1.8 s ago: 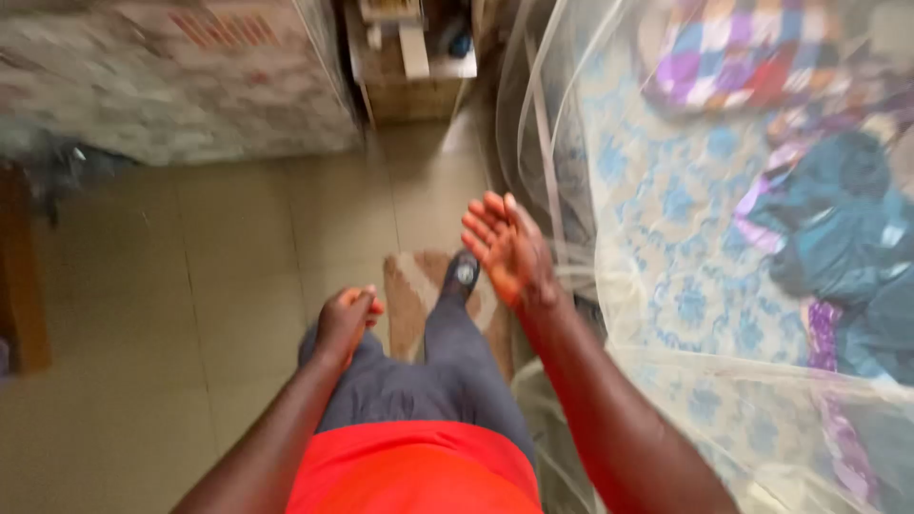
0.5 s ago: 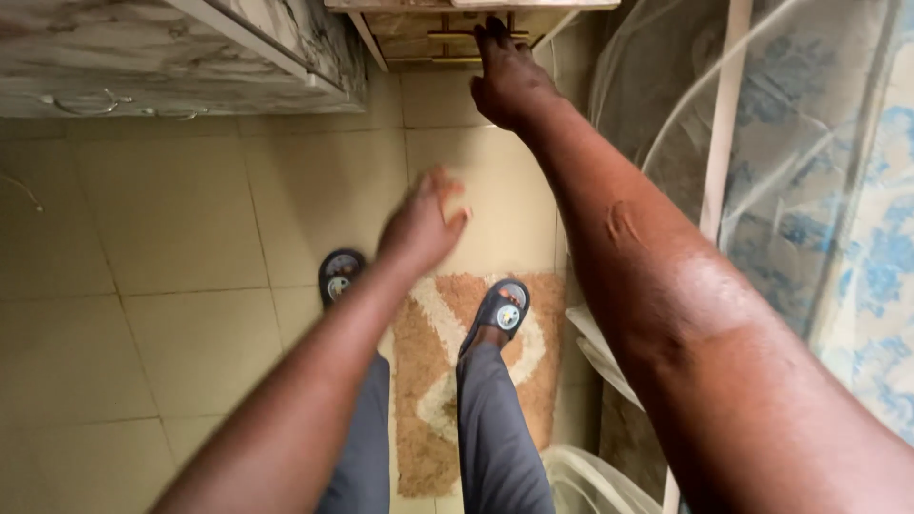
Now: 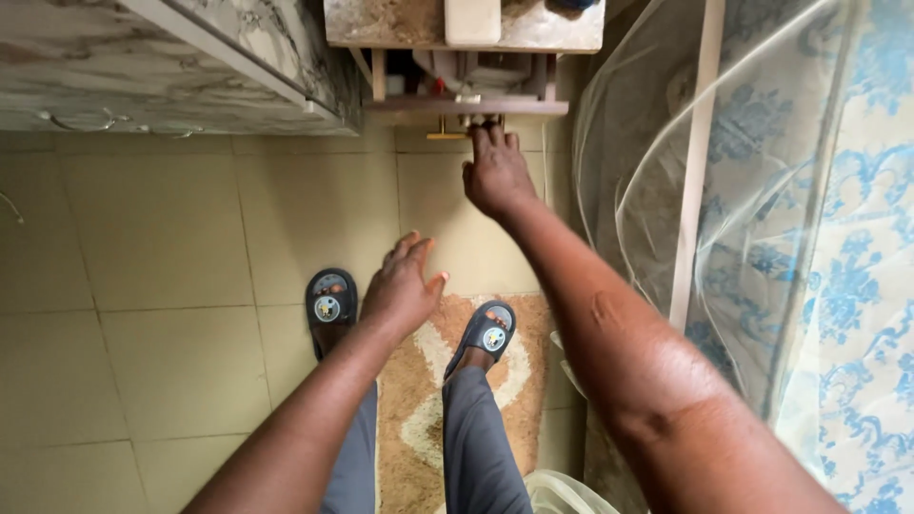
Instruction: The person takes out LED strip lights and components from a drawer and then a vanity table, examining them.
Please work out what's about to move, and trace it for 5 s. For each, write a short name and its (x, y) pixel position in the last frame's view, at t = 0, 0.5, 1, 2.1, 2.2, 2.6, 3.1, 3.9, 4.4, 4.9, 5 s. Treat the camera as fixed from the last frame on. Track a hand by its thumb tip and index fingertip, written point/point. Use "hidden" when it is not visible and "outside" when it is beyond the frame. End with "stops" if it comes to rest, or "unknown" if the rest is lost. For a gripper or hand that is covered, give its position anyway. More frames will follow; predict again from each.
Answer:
wooden drawer with gold handle: (466, 89) (474, 130) (488, 117) (480, 73) (467, 62) (448, 67) (448, 67) (448, 67) hidden hidden hidden
green tape roll: hidden (411, 54) hidden (397, 187) (394, 232) (354, 313) hidden hidden hidden hidden hidden
left hand: (443, 276)/(425, 239) (417, 199)/(400, 144) (445, 140)/(444, 87) (391, 207)/(393, 159) (388, 251)/(391, 208) (340, 318)/(355, 292) unknown
right hand: (468, 167)/(475, 128) (469, 224)/(488, 203) (462, 208)/(482, 184) (467, 126)/(487, 93) (469, 91)/(487, 68) (408, 250)/(409, 225) unknown

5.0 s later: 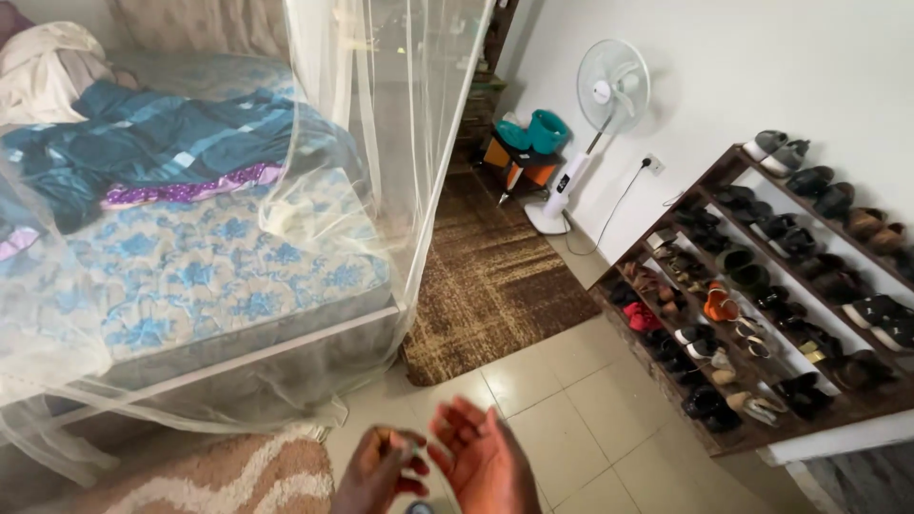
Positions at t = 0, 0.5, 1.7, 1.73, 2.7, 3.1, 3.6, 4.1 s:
green tape roll: hidden (548, 346) (536, 173) (534, 175) (476, 44) hidden hidden hidden
left hand: (404, 438)/(410, 443) (541, 334)/(535, 335) (528, 154)/(535, 166) (524, 156)/(531, 168) (472, 33)/(473, 35) (434, 68)/(433, 71) outside/(403, 0) (389, 11)/(386, 15)
right hand: (494, 409)/(457, 403) (600, 336)/(569, 336) (596, 179)/(578, 173) (591, 181)/(573, 175) (494, 28)/(486, 33) (463, 24)/(456, 29) outside/(428, 3) (405, 10)/(404, 7)

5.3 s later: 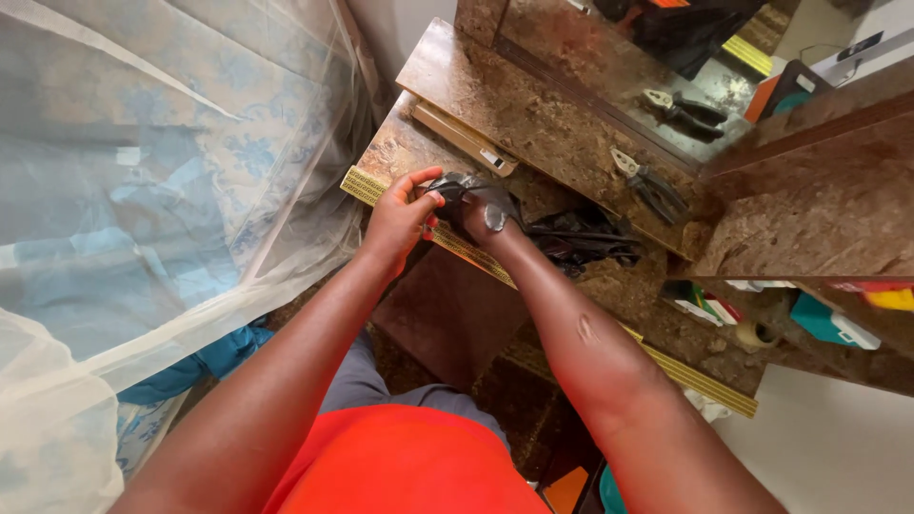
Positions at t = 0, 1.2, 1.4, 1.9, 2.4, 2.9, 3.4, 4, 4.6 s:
green tape roll: hidden (406, 234) (380, 234) (363, 245) (384, 256) (378, 262) (418, 265) (409, 271) (420, 276)
black plastic bag: (474, 200) (473, 207) (466, 185) (464, 201) (472, 198) (481, 199) (502, 204) (497, 206) (519, 208)
round LED downlight with orange clips: hidden (432, 184) (402, 183) (381, 196) (406, 212) (400, 217) (445, 223) (433, 227) (447, 243)
left hand: (437, 196)/(440, 173) (404, 182)/(415, 181) (370, 182)/(385, 181) (352, 194)/(366, 197) (378, 208)/(390, 211) (374, 212)/(386, 216) (418, 218)/(428, 220) (407, 222)/(416, 222) (423, 230)/(435, 228)
right hand: (450, 199)/(444, 196) (488, 162)/(475, 164) (471, 189)/(470, 188) (465, 194)/(476, 193) (467, 218)/(481, 196) (485, 207)/(486, 190) (496, 202)/(505, 195) (509, 209)/(513, 189) (557, 176)/(560, 155)

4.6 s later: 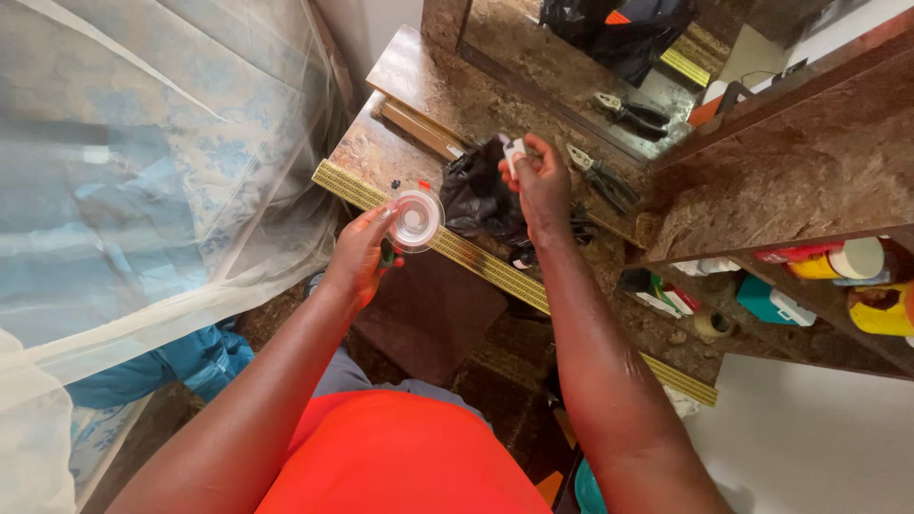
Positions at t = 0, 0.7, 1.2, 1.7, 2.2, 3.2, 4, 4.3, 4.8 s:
green tape roll: (387, 253) (392, 248) (366, 262) (346, 263) (353, 262) (388, 228) (402, 209) (399, 202) (399, 223)
black plastic bag: (481, 193) (477, 167) (475, 189) (481, 198) (480, 204) (467, 213) (457, 218) (482, 192) (501, 203)
round LED downlight with orange clips: (413, 221) (415, 215) (389, 231) (371, 231) (376, 228) (410, 191) (426, 171) (412, 153) (421, 189)
left hand: (389, 207)/(402, 208) (392, 199)/(412, 202) (366, 217)/(383, 220) (347, 217)/(364, 221) (354, 216)/(369, 221) (385, 174)/(406, 175) (402, 158)/(420, 157) (389, 146)/(401, 149) (400, 172)/(416, 174)
right hand: (514, 161)/(518, 143) (426, 217)/(430, 202) (479, 189)/(474, 185) (472, 219)/(474, 213) (468, 221)/(469, 212) (460, 212)/(454, 206) (462, 223)/(452, 213) (479, 208)/(478, 186) (502, 201)/(502, 183)

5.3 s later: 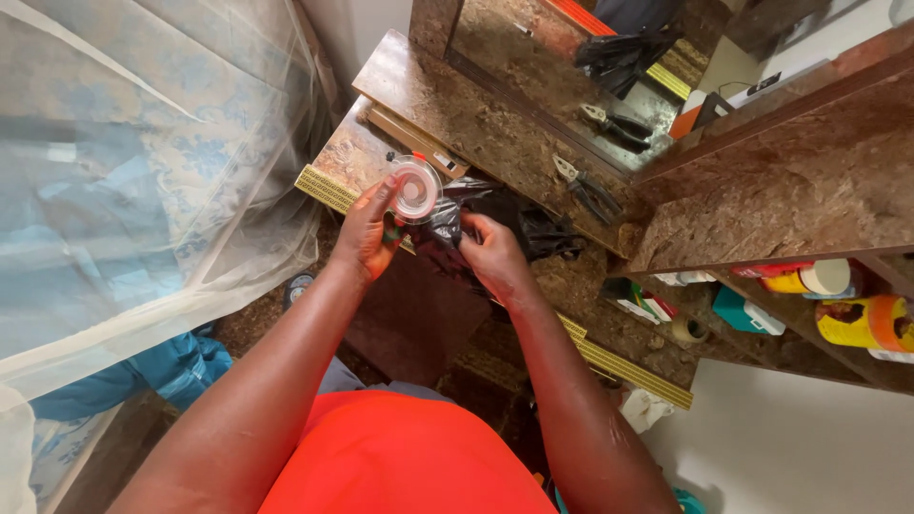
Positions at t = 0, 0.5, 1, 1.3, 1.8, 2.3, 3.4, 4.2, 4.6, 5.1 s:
green tape roll: (391, 230) (378, 235) (386, 243) (392, 248) (401, 257) hidden (413, 282) hidden hidden (390, 277)
black plastic bag: (454, 233) (445, 228) (441, 222) (423, 204) stops
round LED downlight with orange clips: (413, 190) (396, 187) (408, 168) (392, 159) (430, 226) (425, 255) (436, 262) (428, 257) (424, 251) (411, 243)
round LED downlight with red driver: hidden (488, 231) (544, 217) (539, 240) (482, 221) (494, 242) (470, 270) (455, 265) (452, 267) (483, 275)
left hand: (391, 178)/(405, 180) (373, 178)/(385, 176) (392, 159)/(395, 158) (378, 149)/(381, 146) (410, 211)/(415, 211) (418, 230)/(420, 245) (420, 239)/(436, 235) (423, 239)/(431, 232) (413, 233)/(417, 227) (376, 221)/(402, 221)
right hand: (455, 236)/(448, 220) (505, 225)/(501, 211) (571, 214)/(565, 199) (569, 237)/(566, 223) (514, 227)/(512, 204) (514, 246)/(512, 228) (478, 286)/(474, 289) (481, 278)/(481, 249) (476, 270)/(468, 261) (511, 268)/(488, 249)

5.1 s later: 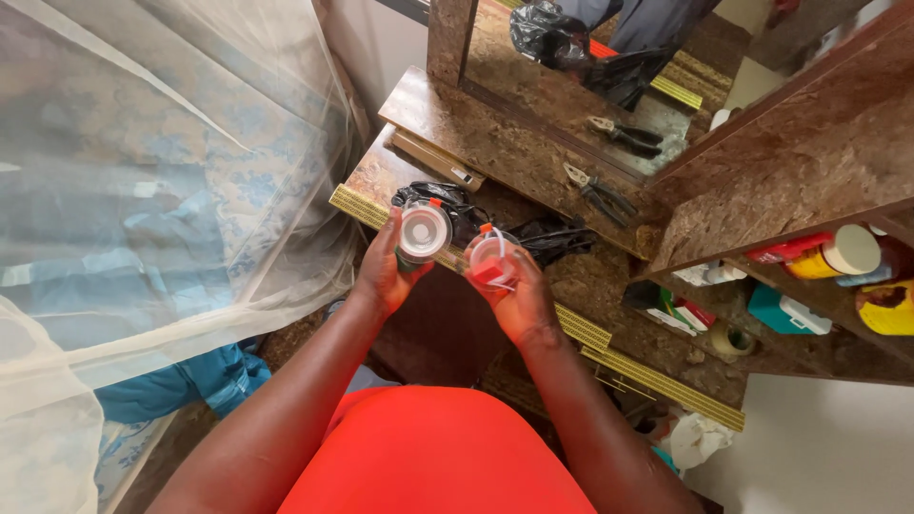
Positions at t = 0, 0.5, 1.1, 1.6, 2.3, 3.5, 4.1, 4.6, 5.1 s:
round LED downlight with orange clips: (423, 231) (405, 232) (414, 238) (414, 241) (416, 254) (446, 219) (441, 232) (438, 241) (413, 228)
round LED downlight with red driver: (490, 258) (503, 255) (498, 245) (494, 247) (491, 254) (479, 258) (481, 273) (486, 274) (470, 249)
left hand: (390, 210)/(415, 213) (373, 211)/(409, 212) (384, 214)/(405, 216) (383, 216)/(407, 219) (398, 226)/(410, 238) (437, 201)/(437, 214) (425, 221)/(428, 230) (425, 234)/(426, 232) (389, 219)/(398, 222)
right hand: (514, 249)/(494, 235) (525, 245)/(501, 231) (518, 245)/(506, 225) (514, 246)/(500, 229) (518, 246)/(496, 238) (495, 255)/(485, 243) (498, 271)/(490, 255) (501, 272)/(494, 258) (486, 245)/(476, 234)

